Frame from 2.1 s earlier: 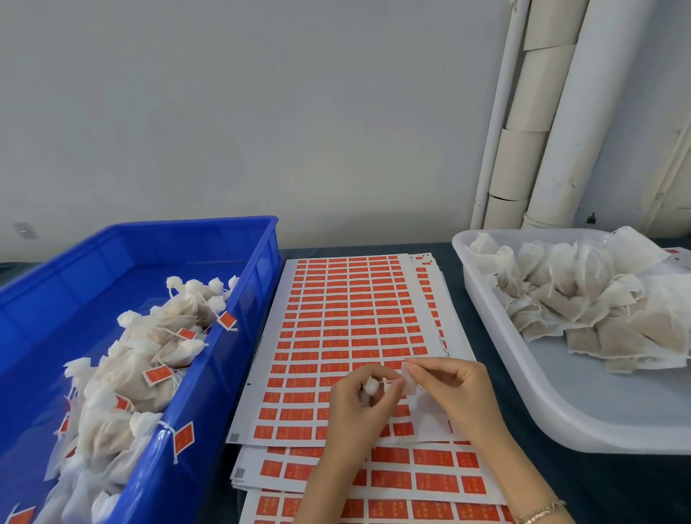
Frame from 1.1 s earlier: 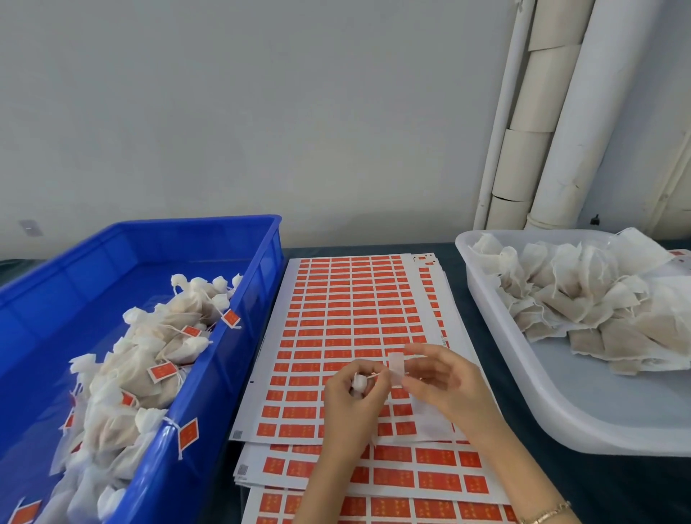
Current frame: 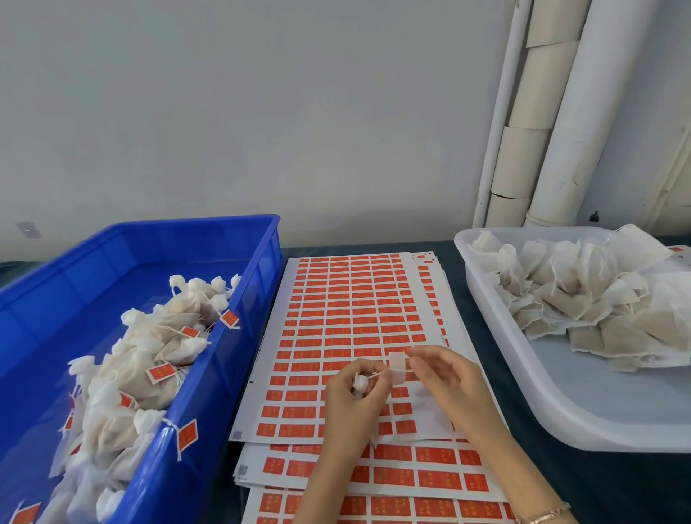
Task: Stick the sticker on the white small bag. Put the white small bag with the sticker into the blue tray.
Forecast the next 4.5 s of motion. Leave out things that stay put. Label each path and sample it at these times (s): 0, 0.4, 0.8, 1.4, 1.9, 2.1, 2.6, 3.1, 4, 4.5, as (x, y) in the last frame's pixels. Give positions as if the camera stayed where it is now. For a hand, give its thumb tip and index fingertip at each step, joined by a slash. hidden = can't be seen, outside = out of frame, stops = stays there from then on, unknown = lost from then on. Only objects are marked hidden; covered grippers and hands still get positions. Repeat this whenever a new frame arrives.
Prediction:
small white drawstring bag: (361, 388) (366, 391) (363, 391) (360, 393) (361, 390) (364, 390) (370, 392) (375, 397) (209, 254) hidden
red sticker: (397, 367) (404, 371) (398, 372) (395, 374) (396, 371) (399, 374) (405, 377) (413, 374) hidden hidden
left hand: (388, 367)/(393, 372) (395, 364)/(406, 369) (388, 360)/(398, 371) (383, 360)/(390, 374) (384, 361)/(389, 366) (389, 363)/(395, 366) (401, 376)/(403, 381) (395, 380)/(392, 381) (212, 245)/(215, 228) (235, 244)/(247, 238)
right hand: (410, 363)/(408, 350) (407, 366)/(406, 358) (405, 374)/(402, 364) (403, 385)/(395, 369) (415, 369)/(408, 358) (400, 367)/(400, 356) (403, 369)/(401, 369) (410, 364)/(407, 358) (214, 256)/(206, 250) (248, 279)/(238, 281)

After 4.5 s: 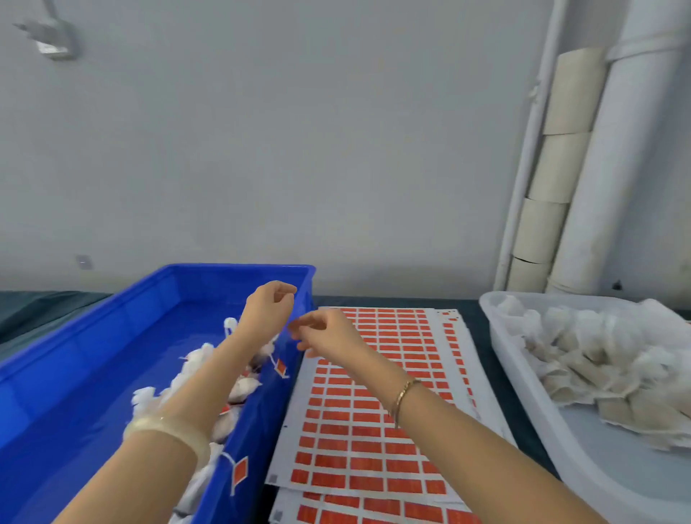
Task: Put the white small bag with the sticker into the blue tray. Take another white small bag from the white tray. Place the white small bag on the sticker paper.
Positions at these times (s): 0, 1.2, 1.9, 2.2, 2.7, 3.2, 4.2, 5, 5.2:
small white drawstring bag: hidden hidden (638, 363) (543, 326) (405, 438) (393, 440) (402, 452) (389, 418) (389, 420)
left hand: (287, 295)/(296, 289) (667, 426)/(652, 427) (612, 344)/(605, 361) (543, 314)/(544, 330) (411, 396)/(406, 408) (416, 413)/(391, 414) (414, 421)/(419, 433) (401, 404)/(408, 392) (405, 421)/(403, 406)
right hand: (296, 327)/(287, 328) outside/(690, 418) (640, 348)/(644, 335) (567, 308)/(564, 302) (416, 404)/(409, 392) (409, 422)/(410, 413) (441, 408)/(447, 402) (422, 427)/(425, 421) (411, 437)/(414, 437)

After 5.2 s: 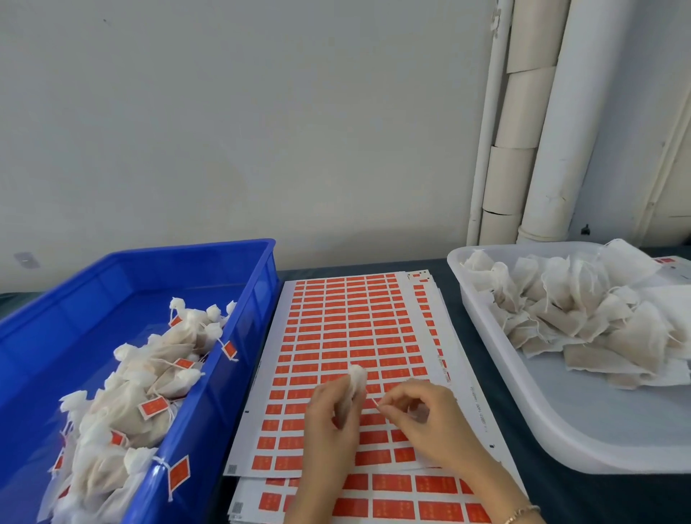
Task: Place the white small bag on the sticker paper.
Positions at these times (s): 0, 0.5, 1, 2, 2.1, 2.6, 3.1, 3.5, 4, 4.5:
small white drawstring bag: (352, 393) (356, 394) (376, 410) (369, 410) (370, 409) (372, 407) (373, 408) (375, 408) (376, 414) (372, 418)
left hand: (369, 392)/(364, 378) (352, 380)/(369, 388) (385, 387)/(392, 389) (363, 385)/(369, 390) (363, 383)/(374, 390) (367, 384)/(381, 388) (369, 383)/(371, 382) (373, 387)/(382, 391) (379, 387)/(385, 374) (386, 394)/(382, 387)
right hand: (376, 407)/(378, 407) (378, 388)/(380, 373) (381, 391)/(379, 383) (381, 406)/(373, 397) (380, 404)/(373, 400) (376, 410)/(375, 389) (379, 411)/(377, 391) (381, 409)/(380, 390) (377, 396)/(377, 387) (412, 370)/(413, 368)

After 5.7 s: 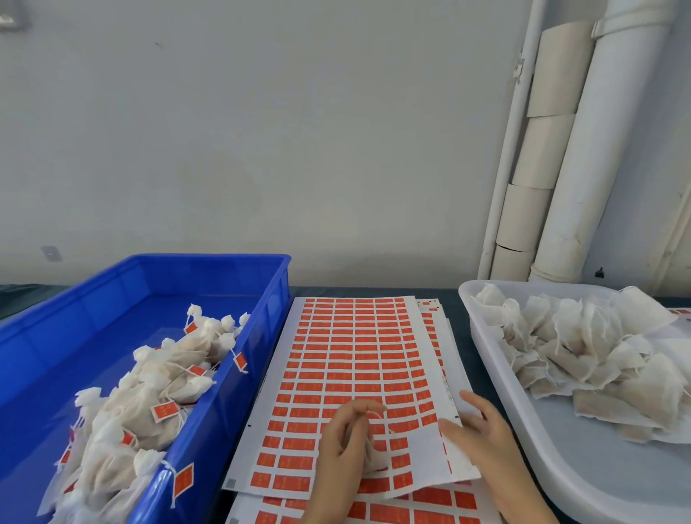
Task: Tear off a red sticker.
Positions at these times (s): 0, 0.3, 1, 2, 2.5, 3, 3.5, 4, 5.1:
small white drawstring bag: (370, 448) (381, 418) (390, 424) (344, 409) (381, 420) (389, 439) (388, 425) (390, 434) (387, 433)
red sticker: hidden hidden (423, 420) (379, 388) (424, 420) (421, 422) (457, 392) (448, 404) (423, 424)
left hand: (363, 410)/(387, 410) (420, 408)/(426, 404) (431, 424)/(421, 407) (372, 384)/(373, 384) (414, 403)/(418, 392) (393, 396)/(409, 382) (413, 408)/(413, 410) (423, 424)/(422, 425) (415, 416)/(416, 420)
right hand: (431, 419)/(451, 393) (432, 420)/(432, 412) (438, 414)/(432, 417) (439, 413)/(444, 403) (423, 416)/(428, 396) (415, 416)/(402, 419) (453, 395)/(423, 394) (445, 403)/(449, 399) (424, 425)/(426, 415)

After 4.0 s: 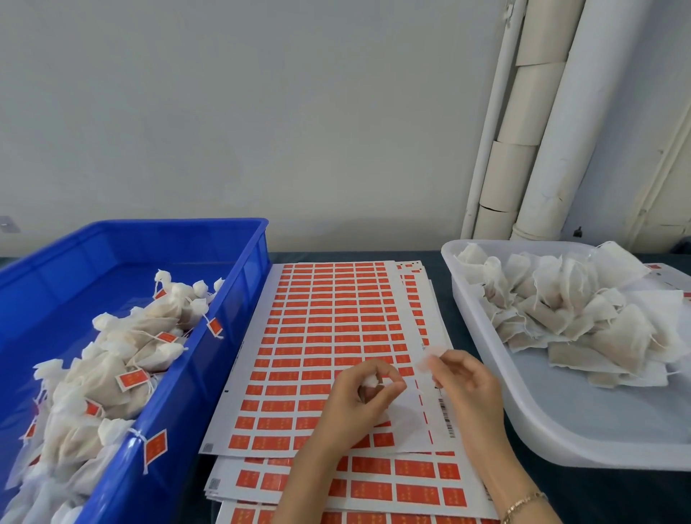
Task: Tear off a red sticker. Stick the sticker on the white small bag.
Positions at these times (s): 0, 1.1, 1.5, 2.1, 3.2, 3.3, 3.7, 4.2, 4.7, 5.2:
red sticker: (429, 360) (404, 380) (398, 371) (398, 369) (405, 375) (405, 375) (402, 376) (395, 378) (394, 380) (399, 382)
left hand: (404, 380)/(403, 381) (396, 372)/(397, 376) (391, 368)/(394, 372) (391, 367)/(393, 370) (395, 365)/(402, 376) (395, 367)/(401, 378) (390, 366)/(396, 380) (385, 361)/(393, 379) (385, 361)/(393, 377) (393, 367)/(398, 377)
right hand: (426, 359)/(430, 355) (405, 381)/(407, 371) (422, 355)/(412, 346) (407, 378)/(410, 369) (410, 373)/(409, 364) (408, 373)/(410, 364) (408, 379)/(406, 363) (402, 388)/(399, 372) (397, 390)/(396, 375) (400, 380)/(400, 373)

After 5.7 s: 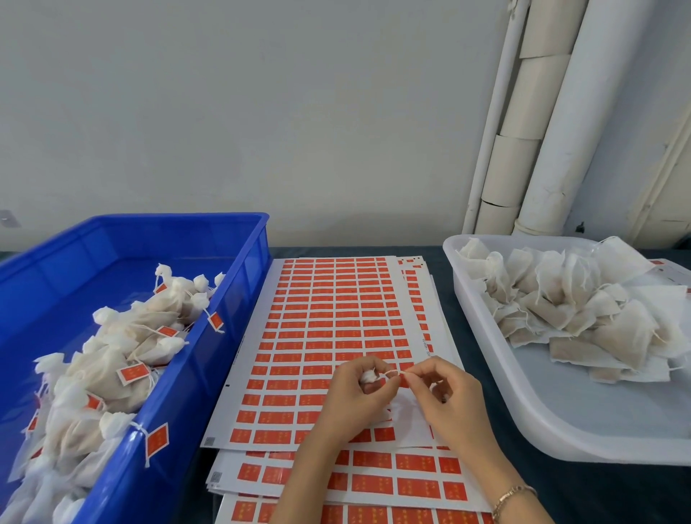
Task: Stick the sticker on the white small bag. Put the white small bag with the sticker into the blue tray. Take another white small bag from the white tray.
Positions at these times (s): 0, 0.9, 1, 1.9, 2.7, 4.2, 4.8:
small white drawstring bag: (371, 389) (365, 376) (350, 357) (177, 273) (173, 279) stops
red sticker: (404, 379) hidden hidden hidden (160, 283) stops
small white drawstring bag: hidden hidden hidden hidden hidden (594, 322) (469, 303)
left hand: (400, 372)/(399, 376) (372, 362)/(376, 351) (358, 348)/(361, 333) (176, 270)/(189, 248) (485, 295)/(496, 289) (578, 312)/(577, 318) (481, 278)/(471, 295)
right hand: (403, 377)/(405, 375) (373, 393)/(374, 371) (356, 376)/(356, 360) (199, 268)/(189, 258) (513, 314)/(503, 311) (597, 301)/(600, 307) (480, 277)/(473, 273)

